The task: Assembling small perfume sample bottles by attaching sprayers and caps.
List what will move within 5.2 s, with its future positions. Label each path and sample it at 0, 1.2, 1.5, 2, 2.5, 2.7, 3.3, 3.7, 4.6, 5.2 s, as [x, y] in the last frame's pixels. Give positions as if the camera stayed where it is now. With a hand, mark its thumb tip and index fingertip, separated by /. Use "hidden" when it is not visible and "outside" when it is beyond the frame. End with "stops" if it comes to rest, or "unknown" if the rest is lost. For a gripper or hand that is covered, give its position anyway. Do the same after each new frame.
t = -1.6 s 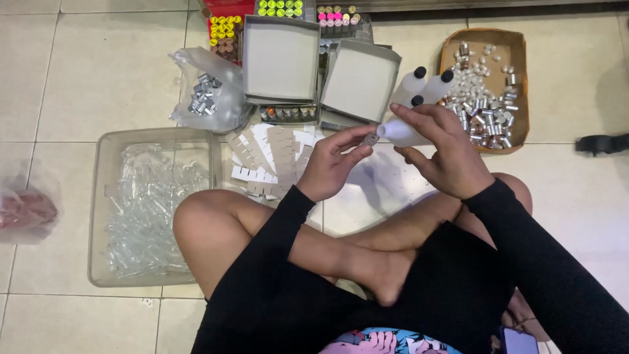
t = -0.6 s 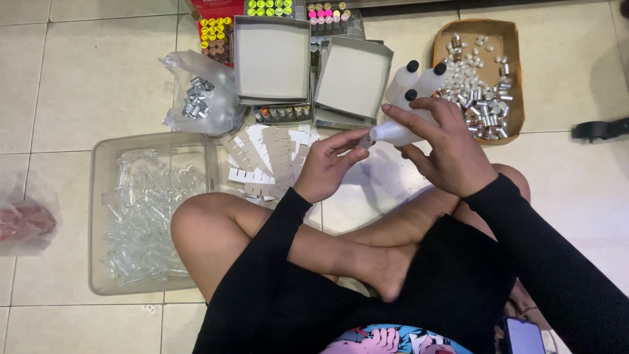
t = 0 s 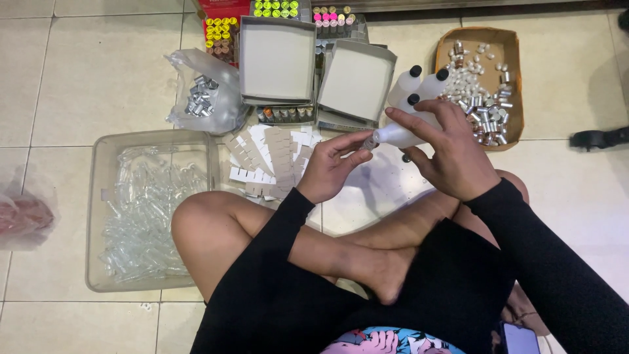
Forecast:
uncapped translucent plastic bottle: [403, 133] [404, 132] [403, 132] [403, 132] [404, 137] [396, 140] [367, 167] stops
small clear glass vial: [370, 144] [370, 143] [369, 143] [370, 143] [370, 144] [363, 141] [348, 145] stops
left hand: [367, 151]/[371, 129] [367, 150]/[371, 128] [367, 149]/[370, 128] [367, 150]/[371, 127] [368, 151]/[371, 128] [367, 149]/[371, 127] [352, 150]/[343, 120] [352, 153]/[346, 127] stops
right hand: [404, 147]/[392, 111] [404, 147]/[390, 112] [405, 147]/[390, 113] [404, 148]/[391, 112] [395, 156]/[389, 116] [383, 157]/[395, 114] [367, 182]/[375, 147] [453, 134]/[449, 127] [458, 139]/[456, 137] [458, 129]/[454, 124]

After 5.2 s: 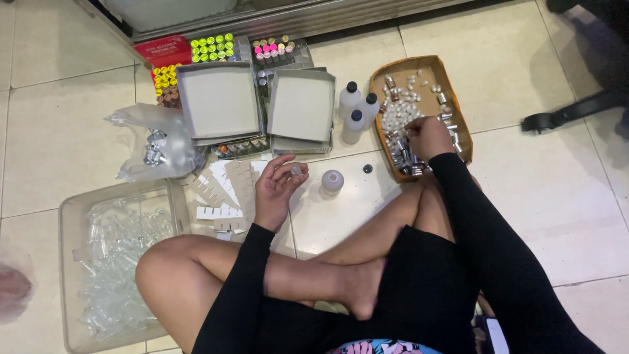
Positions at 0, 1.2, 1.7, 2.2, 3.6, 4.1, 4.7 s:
small clear glass vial: [296, 171] [306, 183] [300, 186] [308, 186] hidden hidden [118, 183]
clear plastic bag of silver caps: [158, 145] [158, 145] [158, 145] [158, 145] [151, 156] [163, 149] [160, 166]
left hand: [301, 176]/[294, 156] [304, 188]/[303, 175] [297, 188]/[299, 179] [309, 193]/[306, 177] [147, 168]/[135, 178] [144, 178]/[137, 179] [137, 164]/[133, 181]
right hand: [412, 134]/[409, 129] [313, 179]/[316, 187] [306, 182]/[310, 188] [318, 184]/[312, 177] [126, 137]/[123, 138] [144, 93]/[156, 87] [135, 127]/[124, 118]

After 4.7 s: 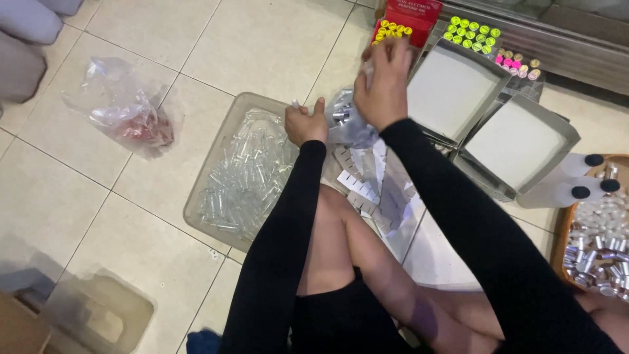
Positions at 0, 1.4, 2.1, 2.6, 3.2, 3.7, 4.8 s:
small clear glass vial: [297, 106] hidden [329, 81] [319, 101] [300, 106] [312, 107] [300, 104]
clear plastic bag of silver caps: [346, 116] [361, 102] [360, 123] [355, 103] [355, 111] [352, 117] [361, 119]
left hand: [322, 100]/[307, 112] [360, 94]/[342, 86] [340, 102]/[339, 97] [351, 118]/[329, 116] [328, 105]/[319, 118] [325, 122]/[324, 120] [322, 109]/[312, 112]
right hand: [364, 73]/[366, 59] [367, 126]/[371, 130] [404, 121]/[380, 130] [362, 118]/[372, 93] [385, 76]/[400, 67] [373, 95]/[363, 95] [388, 135]/[388, 136]

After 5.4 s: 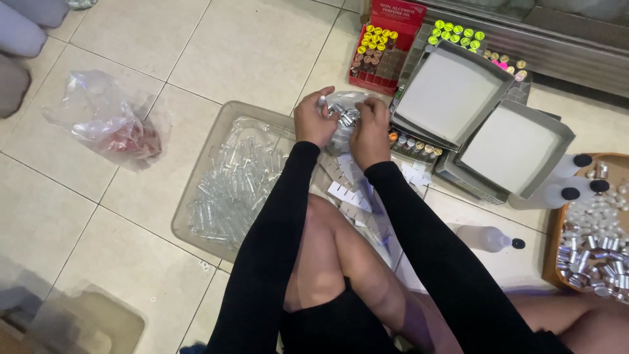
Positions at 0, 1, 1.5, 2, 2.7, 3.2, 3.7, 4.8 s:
small clear glass vial: [323, 104] [431, 197] [452, 236] [445, 234] [446, 236] [446, 239] [468, 242] [478, 258]
small translucent plastic vial insert: hidden [441, 199] [464, 240] hidden hidden hidden hidden hidden
clear plastic bag of silver caps: [346, 118] [363, 131] stops
silver metal cap: hidden [485, 230] [482, 246] [470, 239] [469, 243] [471, 246] [490, 244] [499, 260]
left hand: [340, 117]/[338, 99] [431, 209]/[432, 191] [457, 244]/[457, 229] [461, 245]/[463, 231] [460, 249]/[463, 236] [461, 251]/[461, 236] [472, 252]/[478, 237] [469, 216]/[461, 182]
right hand: [360, 121]/[356, 106] [481, 235]/[484, 218] [482, 252]/[489, 240] [476, 247]/[477, 232] [487, 238]/[463, 252] [470, 249]/[465, 241] [504, 240]/[493, 239] [460, 259]/[507, 236]

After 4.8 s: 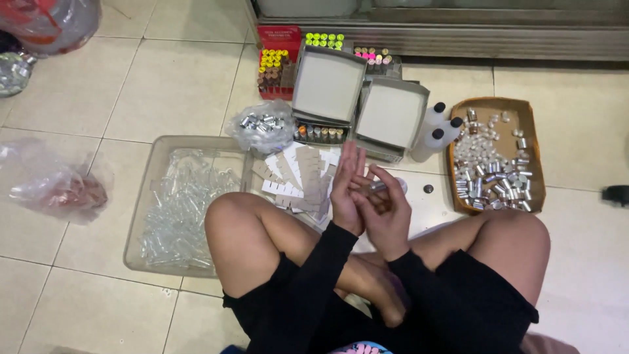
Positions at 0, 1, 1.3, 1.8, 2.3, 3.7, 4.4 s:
small clear glass vial: [364, 190] [433, 198] [437, 180] [375, 189] [410, 165] [406, 176] [417, 160]
silver metal cap: [378, 186] [462, 200] [468, 178] [387, 186] [433, 156] [428, 165] [439, 150]
left hand: [345, 158]/[345, 139] [327, 171]/[340, 147] [312, 169]/[331, 146] [330, 157]/[346, 132] [320, 159]/[326, 135] [305, 167]/[330, 145] [290, 167]/[305, 139]
right hand: [352, 196]/[377, 165] [410, 193]/[471, 180] [422, 180]/[479, 146] [360, 199]/[391, 159] [394, 172]/[437, 128] [389, 188]/[428, 140] [403, 166]/[442, 125]

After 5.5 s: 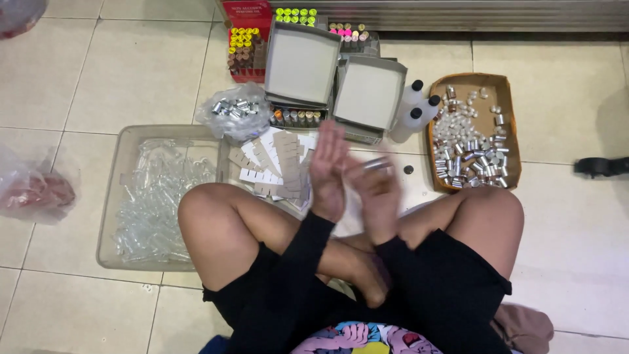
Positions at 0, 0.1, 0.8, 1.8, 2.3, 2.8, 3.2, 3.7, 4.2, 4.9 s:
small clear glass vial: [358, 170] [347, 174] [342, 175] [344, 180] [396, 151] [341, 179] [355, 172] [363, 164] [364, 169] [371, 172]
silver metal cap: [376, 164] [361, 169] [357, 166] [359, 173] [418, 147] [357, 171] [373, 161] [385, 154] [384, 161] [397, 172]
left hand: [331, 158]/[313, 121] [346, 158]/[327, 119] [309, 153]/[311, 129] [321, 151]/[315, 127] [275, 148]/[264, 127] [304, 148]/[295, 118] [300, 156]/[290, 124] [289, 149]/[285, 119] [289, 151]/[302, 126] [289, 152]/[317, 128]
right hand: [365, 166]/[405, 138] [338, 182]/[364, 149] [328, 188]/[353, 144] [331, 190]/[356, 154] [408, 146]/[417, 128] [334, 184]/[354, 153] [349, 179]/[369, 142] [356, 166]/[383, 134] [354, 173]/[377, 148] [361, 172]/[389, 157]

